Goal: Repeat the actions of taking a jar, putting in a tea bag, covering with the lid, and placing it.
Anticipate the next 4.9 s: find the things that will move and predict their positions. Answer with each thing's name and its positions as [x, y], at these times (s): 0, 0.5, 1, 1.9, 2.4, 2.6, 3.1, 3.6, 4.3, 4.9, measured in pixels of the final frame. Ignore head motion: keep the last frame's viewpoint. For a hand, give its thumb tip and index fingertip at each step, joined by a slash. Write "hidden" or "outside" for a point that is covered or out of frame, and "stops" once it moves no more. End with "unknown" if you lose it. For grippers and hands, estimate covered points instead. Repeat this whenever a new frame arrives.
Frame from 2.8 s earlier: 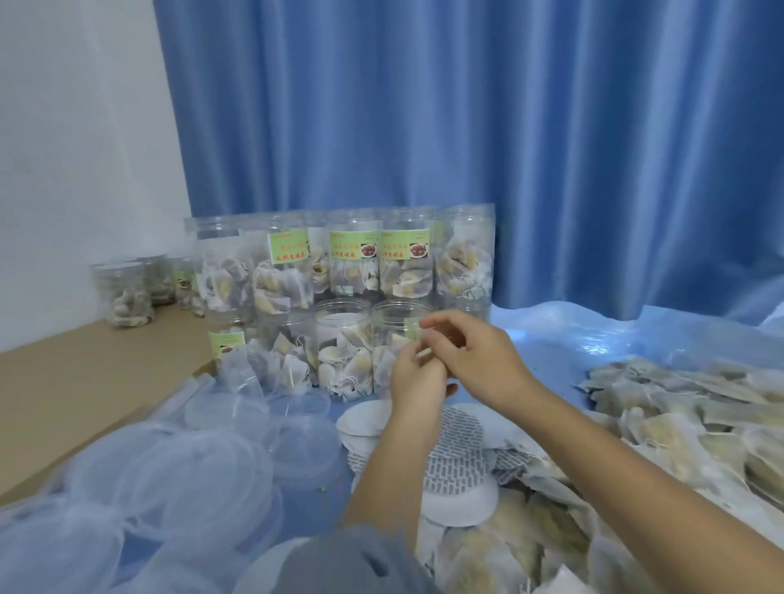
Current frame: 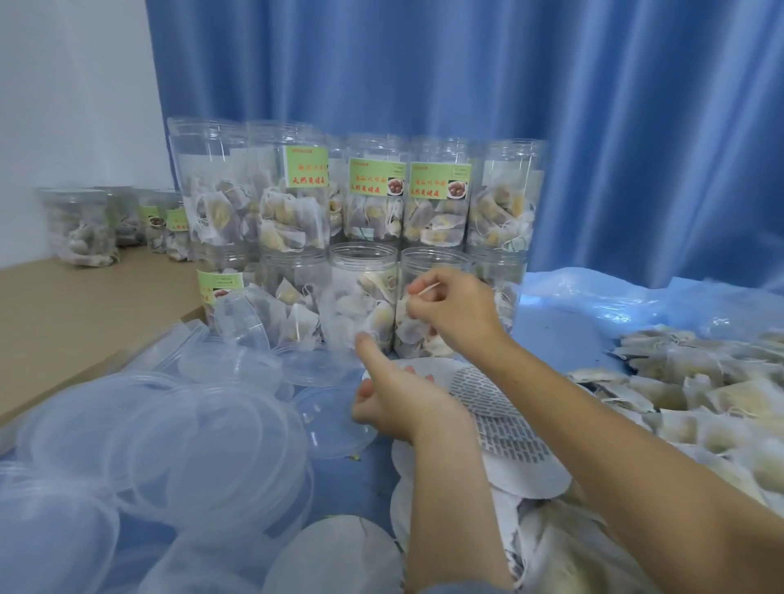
clear jar of tea bags: [429, 300] [429, 300] [429, 300] [429, 300] [429, 300] [429, 300] [426, 300] [434, 299] [506, 315] [466, 328]
clear plastic lid: [328, 365] [341, 365] [406, 335] [493, 327] [498, 321] [490, 305] [428, 254] [447, 269] [577, 313] [550, 325]
round printed seal liner: hidden hidden hidden [487, 326] [493, 321] [486, 306] [428, 253] [445, 269] [577, 313] [554, 325]
right hand: [411, 301]/[409, 292] [367, 375]/[364, 380] [435, 346]/[420, 343] [496, 308]/[465, 332] [475, 337]/[502, 257] [453, 350]/[473, 251] [394, 258]/[417, 235] [421, 298]/[438, 248] [518, 364]/[558, 253] [551, 397]/[521, 255]

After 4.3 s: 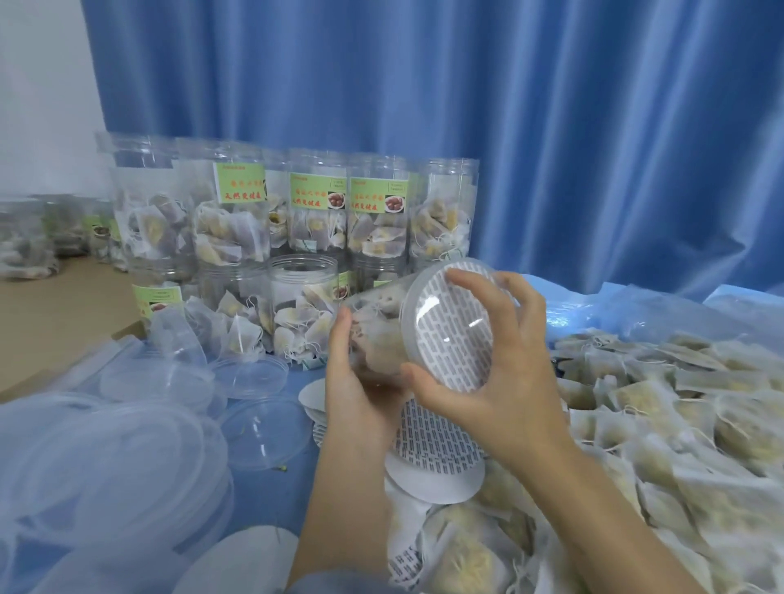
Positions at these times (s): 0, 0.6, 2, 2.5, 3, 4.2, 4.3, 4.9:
clear jar of tea bags: [410, 328] [375, 341] [418, 306] [385, 295] [182, 283] [109, 238] stops
clear plastic lid: [456, 328] [443, 338] [439, 262] [404, 245] [226, 216] [100, 203] stops
round printed seal liner: [457, 328] [453, 337] [488, 254] [461, 226] [21, 150] hidden hidden hidden
left hand: [354, 307]/[396, 304] [340, 313]/[318, 320] [412, 318]/[405, 234] [438, 337]/[419, 231] [32, 371]/[38, 174] outside outside [247, 288]/[270, 236]
right hand: [406, 376]/[443, 273] [452, 403]/[422, 273] [460, 311]/[494, 245] [449, 290]/[468, 248] outside/[4, 157] outside outside [224, 286]/[210, 190]

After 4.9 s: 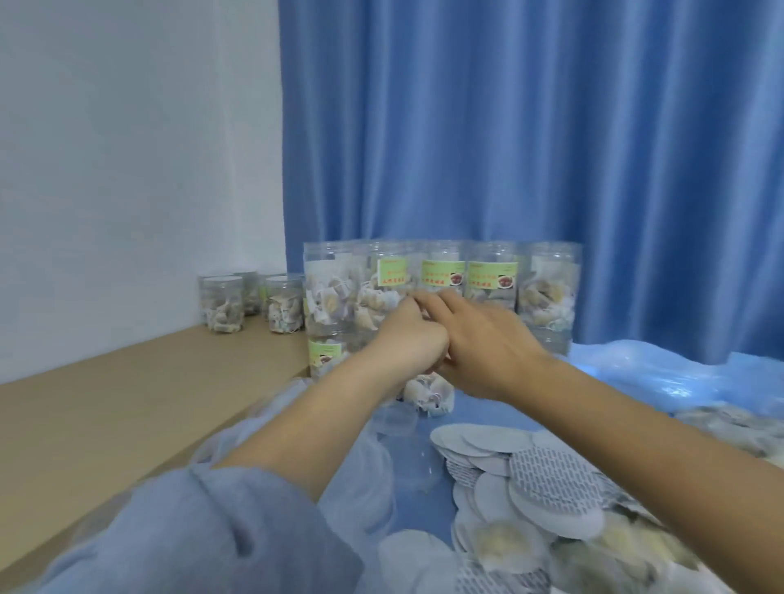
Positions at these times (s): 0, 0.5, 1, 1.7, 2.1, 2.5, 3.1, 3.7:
white tea bag: hidden hidden hidden [645, 465] [603, 440] [497, 354] [442, 350] [468, 353]
clear jar of tea bags: [429, 386] [429, 386] [429, 386] [429, 386] [429, 386] [429, 386] [436, 366] [467, 374]
left hand: [430, 353]/[436, 318] [570, 373]/[565, 374] [486, 391]/[488, 389] [512, 404]/[515, 392] [508, 405]/[512, 394] [470, 409]/[472, 410] [447, 414]/[453, 415] [432, 387]/[447, 384]
right hand: [414, 351]/[407, 292] [560, 376]/[556, 329] [527, 412]/[519, 379] [637, 461]/[621, 442] [581, 419]/[571, 418] [490, 341]/[501, 337] [435, 353]/[444, 345] [528, 355]/[539, 322]

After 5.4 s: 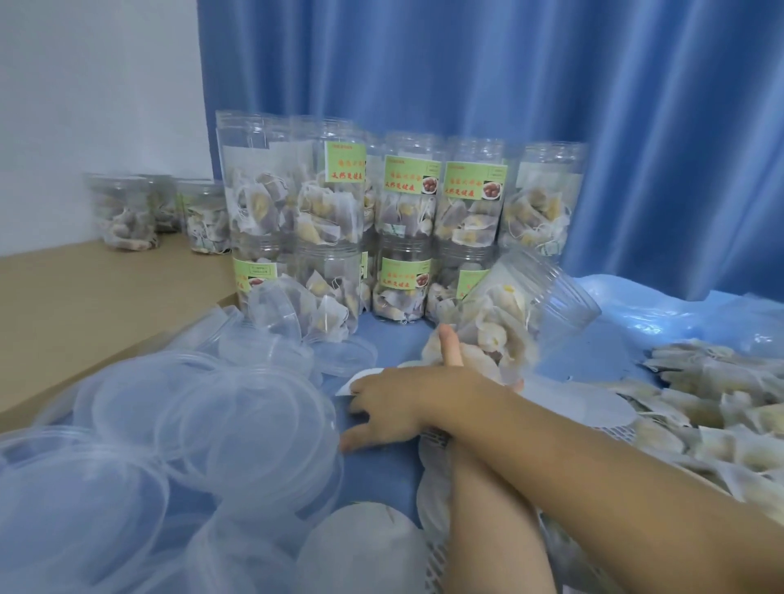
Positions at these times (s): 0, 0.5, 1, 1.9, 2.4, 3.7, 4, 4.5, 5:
clear jar of tea bags: hidden hidden [467, 328] [475, 320] [477, 308] [491, 316] [502, 306] [530, 232] [370, 253]
clear plastic lid: [355, 423] [388, 316] [501, 203] [526, 267] [539, 272] [551, 288] [533, 257] [568, 170] [402, 233]
round printed seal liner: [363, 382] [397, 336] [475, 219] [510, 266] [525, 271] [544, 284] [521, 255] [557, 168] [400, 233]
right hand: [343, 447]/[379, 436] [398, 287]/[401, 303] [547, 194]/[555, 170] [562, 243]/[557, 226] [545, 283]/[553, 196] [551, 319]/[581, 196] [568, 322]/[586, 213] [616, 216]/[675, 161] [394, 286]/[469, 195]

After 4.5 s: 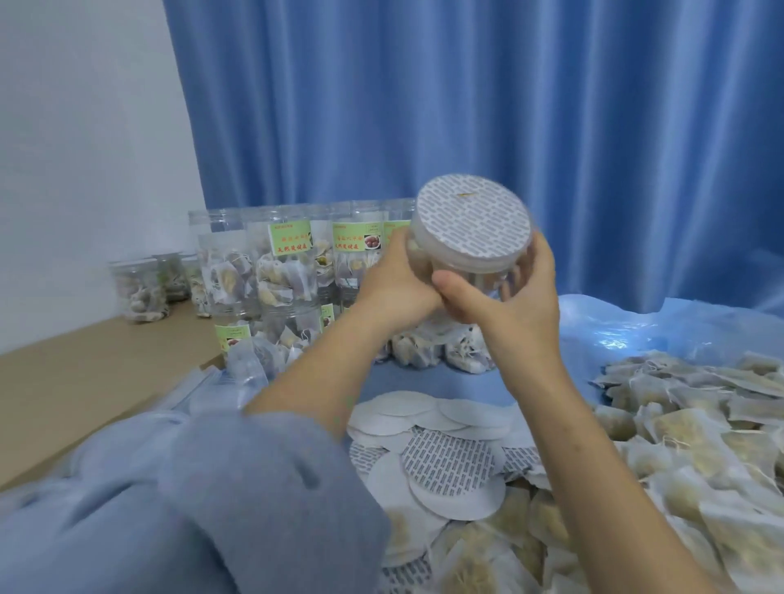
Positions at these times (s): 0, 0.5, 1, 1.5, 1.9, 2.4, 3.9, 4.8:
clear jar of tea bags: [451, 276] [314, 314] [54, 355] [23, 418] [152, 301] stops
clear plastic lid: [472, 220] [338, 296] [60, 287] [15, 354] [145, 271] stops
round printed seal liner: [473, 216] [341, 292] [62, 280] [15, 348] [145, 268] stops
clear jar of tea bags with green label: [282, 257] [282, 257] [282, 257] [282, 257] [282, 257] [282, 257] [282, 257] [314, 263]
left hand: [459, 295]/[430, 231] [270, 381]/[268, 252] outside outside [5, 367]/outside [129, 320]/[155, 294] [292, 325]/[289, 320] [292, 361]/[299, 363]
right hand: [431, 279]/[506, 219] [215, 363]/[323, 276] outside outside [48, 375]/[73, 328] [127, 329]/[122, 300] [305, 282]/[319, 247] [295, 258]/[320, 219]

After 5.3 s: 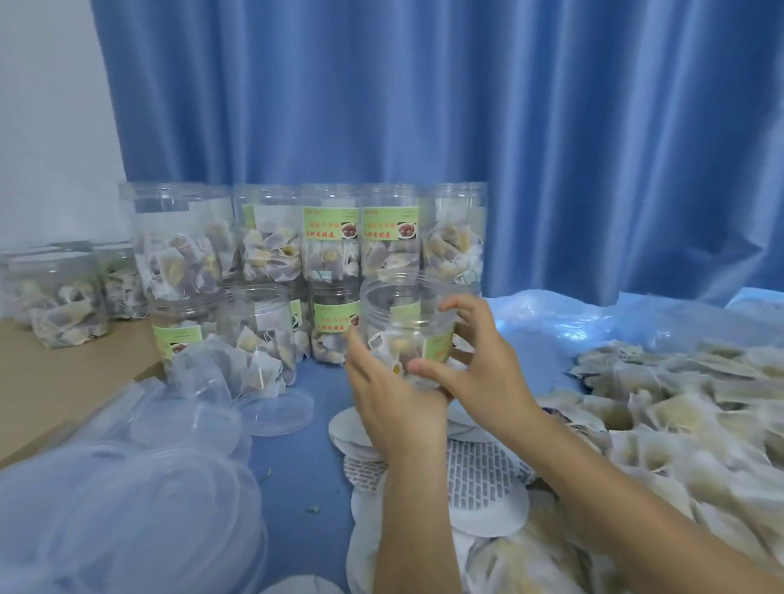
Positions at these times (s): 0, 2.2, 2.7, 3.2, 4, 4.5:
clear jar of tea bags with green label: [408, 328] hidden hidden [408, 336] [406, 347] [401, 345]
clear plastic lid: [276, 410] [270, 414] [322, 370] [409, 297] [501, 396] [485, 398]
right hand: [402, 365]/[434, 308] [288, 394]/[293, 377] [270, 392]/[270, 373] [394, 273]/[408, 237] [481, 379]/[510, 395] [475, 386]/[494, 385]

